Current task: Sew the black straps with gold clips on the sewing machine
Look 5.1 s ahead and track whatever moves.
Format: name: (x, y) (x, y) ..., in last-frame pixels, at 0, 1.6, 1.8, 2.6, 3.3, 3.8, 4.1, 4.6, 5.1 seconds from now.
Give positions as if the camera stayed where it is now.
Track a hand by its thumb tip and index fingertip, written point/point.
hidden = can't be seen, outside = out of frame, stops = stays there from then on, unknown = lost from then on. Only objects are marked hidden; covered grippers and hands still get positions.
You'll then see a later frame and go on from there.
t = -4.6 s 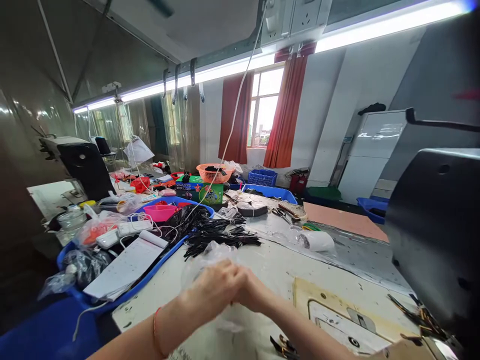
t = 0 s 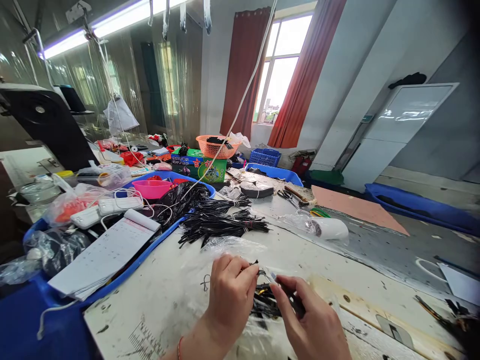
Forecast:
black thread snips: (289, 293) (287, 297) (286, 300) (271, 266) (283, 292) (299, 300) (300, 304) (309, 296) (296, 338)
short black strap with gold clip: (257, 268) (265, 284) (265, 286) (250, 261) (259, 282) (271, 282) (270, 283) (267, 279) hidden
left hand: (269, 268)/(280, 269) (293, 283)/(289, 296) (291, 282)/(290, 295) (268, 263)/(272, 270) (287, 294)/(280, 311) (288, 287)/(300, 285) (290, 286)/(299, 278) (290, 290)/(295, 274) (236, 290)/(246, 281)
right hand: (295, 284)/(294, 283) (299, 297)/(298, 296) (300, 297)/(299, 297) (278, 259)/(277, 267) (296, 292)/(294, 289) (311, 301)/(305, 292) (310, 302)/(307, 297) (319, 294)/(320, 288) (313, 338)/(314, 350)

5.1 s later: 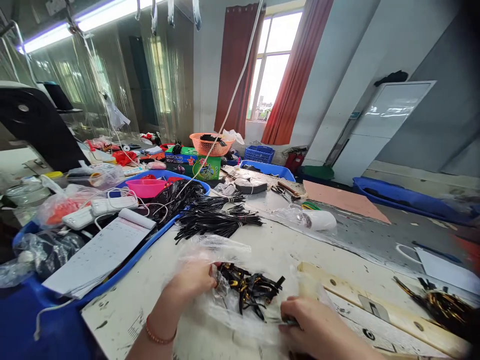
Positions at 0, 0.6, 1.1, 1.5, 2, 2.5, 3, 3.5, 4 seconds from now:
clear plastic bag of black straps with gold clips: (241, 287) (238, 280) (247, 300) stops
black thread snips: (289, 322) (268, 247) (272, 273) (271, 281) (281, 280) (287, 289) (284, 281) (287, 347) (288, 297)
short black strap with gold clip: hidden hidden hidden (256, 274) (257, 279) (264, 280) (260, 276) hidden hidden
left hand: (232, 282)/(241, 274) (241, 253)/(239, 240) (268, 279)/(275, 285) (277, 273)/(276, 274) (282, 280)/(278, 279) (285, 284)/(282, 283) (278, 277)/(278, 279) (255, 281)/(268, 282) (288, 298)/(288, 307)
right hand: (304, 320)/(305, 331) (277, 239)/(278, 246) (289, 266)/(287, 278) (289, 281)/(286, 282) (295, 281)/(293, 275) (294, 281)/(297, 299) (299, 273)/(302, 294) (319, 350)/outside (304, 298)/(302, 303)

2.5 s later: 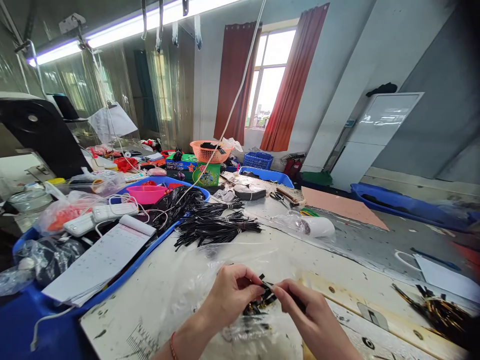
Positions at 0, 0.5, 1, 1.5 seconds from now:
black thread snips: (287, 296) (284, 287) (288, 357) (288, 304)
left hand: (285, 291)/(281, 289) (277, 283)/(278, 286) (255, 288)/(268, 289) (288, 306)/(288, 315)
right hand: (293, 288)/(296, 306) (298, 279)/(301, 301) (319, 359)/outside (304, 305)/(302, 310)

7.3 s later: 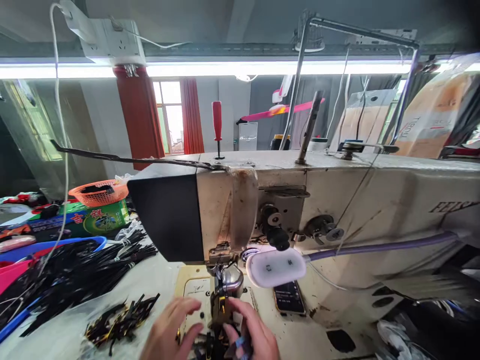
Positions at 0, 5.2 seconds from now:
black thread snips: (243, 345) (232, 327)
left hand: (212, 317)/(215, 305) (240, 263)/(237, 277)
right hand: (251, 320)/(250, 301) (256, 297)/(244, 284)

